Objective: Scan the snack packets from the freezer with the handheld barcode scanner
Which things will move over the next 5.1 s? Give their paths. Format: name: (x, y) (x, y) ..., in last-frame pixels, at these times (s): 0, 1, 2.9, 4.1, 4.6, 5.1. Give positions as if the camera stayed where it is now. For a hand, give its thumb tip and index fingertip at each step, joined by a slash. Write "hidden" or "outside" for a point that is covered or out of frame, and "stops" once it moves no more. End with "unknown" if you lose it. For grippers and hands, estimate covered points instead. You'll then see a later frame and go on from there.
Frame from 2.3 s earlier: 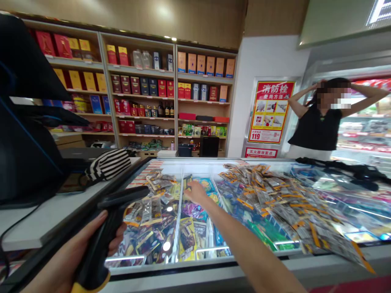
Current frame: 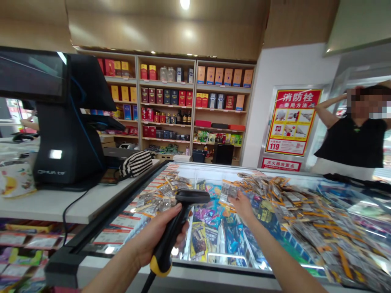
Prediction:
black and yellow handheld barcode scanner: (178, 222) (179, 215) hidden hidden hidden (114, 188)
clear snack packet with orange edges: (229, 193) (218, 192) hidden (239, 199) stops
clear snack packet with orange edges: hidden hidden outside hidden hidden (220, 238)
left hand: (180, 206)/(187, 220) (182, 200)/(188, 210) unknown
right hand: (231, 197)/(229, 192) (220, 197)/(219, 193) outside unknown

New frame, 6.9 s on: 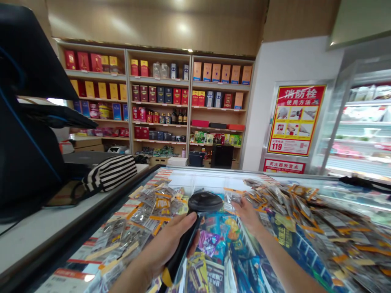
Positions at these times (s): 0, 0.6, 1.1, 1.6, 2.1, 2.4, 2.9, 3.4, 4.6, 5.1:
black and yellow handheld barcode scanner: (191, 228) (171, 213) (157, 207) (177, 220) (180, 224) (187, 231) (194, 234) (180, 220) (179, 222) (180, 224)
clear snack packet with orange edges: (266, 221) (266, 221) (266, 221) (263, 223) (250, 215) (248, 204) (238, 204) (225, 203) hidden hidden
clear snack packet with orange edges: (233, 200) (226, 205) (175, 196) hidden hidden hidden hidden hidden hidden hidden
clear snack packet with orange edges: hidden hidden hidden hidden hidden hidden hidden hidden (271, 198) (231, 212)
left hand: (196, 212)/(199, 231) (175, 196)/(182, 206) (162, 191)/(167, 202) (186, 203)/(184, 219) (190, 207)/(187, 223) (194, 211)/(195, 234) (201, 215)/(205, 235) (186, 203)/(190, 220) (186, 203)/(189, 219) (188, 204)/(192, 217)
right hand: (232, 202)/(230, 197) (223, 201)/(226, 193) (174, 199)/(174, 198) (265, 216)/(266, 216) (255, 219)/(249, 215) (250, 203)/(253, 204) (240, 204)/(241, 201) (227, 201)/(228, 192) (266, 206)/(261, 203) (232, 210)/(240, 210)

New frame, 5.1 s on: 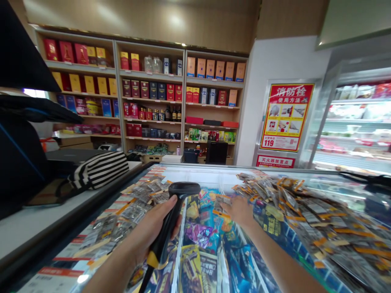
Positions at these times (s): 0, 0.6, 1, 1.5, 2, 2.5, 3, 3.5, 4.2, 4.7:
black and yellow handheld barcode scanner: (171, 216) (173, 218) (173, 218) (173, 218) (176, 224) (178, 226) (171, 219) (124, 200) (149, 206) (156, 210)
clear snack packet with orange edges: (224, 205) (217, 211) (224, 212) (233, 220) (222, 193) (222, 193) (223, 194) (178, 191) hidden hidden
left hand: (179, 197)/(183, 210) (181, 200)/(186, 211) (180, 200)/(182, 215) (180, 199)/(185, 216) (181, 204)/(183, 224) (184, 206)/(187, 223) (177, 200)/(179, 218) (138, 184)/(136, 197) (162, 191)/(159, 205) (166, 192)/(165, 211)
right hand: (225, 203)/(232, 203) (224, 214)/(214, 207) (226, 211)/(220, 209) (228, 206)/(232, 210) (228, 188)/(225, 185) (228, 189)/(225, 186) (228, 191)/(226, 188) (182, 188)/(185, 182) (239, 200)/(238, 200) (233, 203)/(230, 206)

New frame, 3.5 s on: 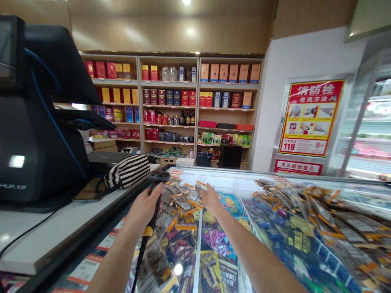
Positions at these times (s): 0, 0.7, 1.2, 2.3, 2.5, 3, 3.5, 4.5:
black and yellow handheld barcode scanner: (154, 199) (176, 206) (183, 211) (195, 221) (199, 225) (194, 217) (162, 198) (191, 211)
clear snack packet with orange edges: hidden (261, 202) (253, 205) (240, 197) (240, 197) (240, 196) hidden hidden
left hand: (166, 185)/(163, 197) (186, 193)/(183, 206) (192, 194)/(190, 213) (203, 203)/(203, 217) (206, 207)/(207, 222) (199, 199)/(202, 216) (171, 184)/(170, 196) (199, 196)/(197, 213)
right hand: (201, 191)/(204, 185) (260, 208)/(259, 208) (255, 210)/(251, 213) (240, 198)/(240, 193) (241, 198)/(241, 193) (241, 198)/(241, 193) (198, 192)/(202, 186) (244, 205)/(248, 202)

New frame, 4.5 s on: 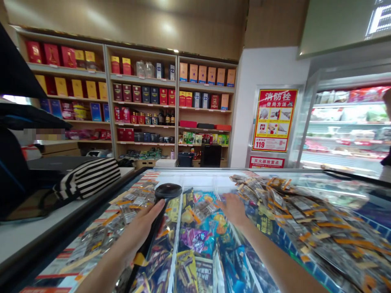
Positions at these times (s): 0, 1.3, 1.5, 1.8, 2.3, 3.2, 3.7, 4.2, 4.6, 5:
black and yellow handheld barcode scanner: (157, 216) (156, 220) (157, 220) (160, 224) (165, 229) (139, 211) (136, 211) (143, 215) (157, 225) (162, 229)
clear snack packet with orange edges: (202, 209) (203, 209) (201, 211) (208, 202) (215, 191) (163, 201) hidden hidden hidden hidden
clear snack packet with orange edges: hidden hidden hidden hidden hidden hidden (238, 191) (222, 206) (212, 205) (214, 195)
left hand: (166, 200)/(165, 217) (164, 201)/(167, 216) (164, 201)/(170, 216) (166, 204)/(170, 222) (167, 209)/(172, 226) (144, 193)/(150, 206) (143, 193)/(145, 209) (152, 196)/(154, 211) (167, 204)/(168, 223) (170, 209)/(176, 222)
right hand: (217, 202)/(221, 199) (209, 199)/(215, 203) (201, 212)/(207, 209) (209, 203)/(207, 195) (216, 195)/(216, 189) (169, 201)/(171, 198) (233, 194)/(235, 187) (224, 201)/(221, 202) (216, 205)/(219, 204) (216, 200)/(216, 193)

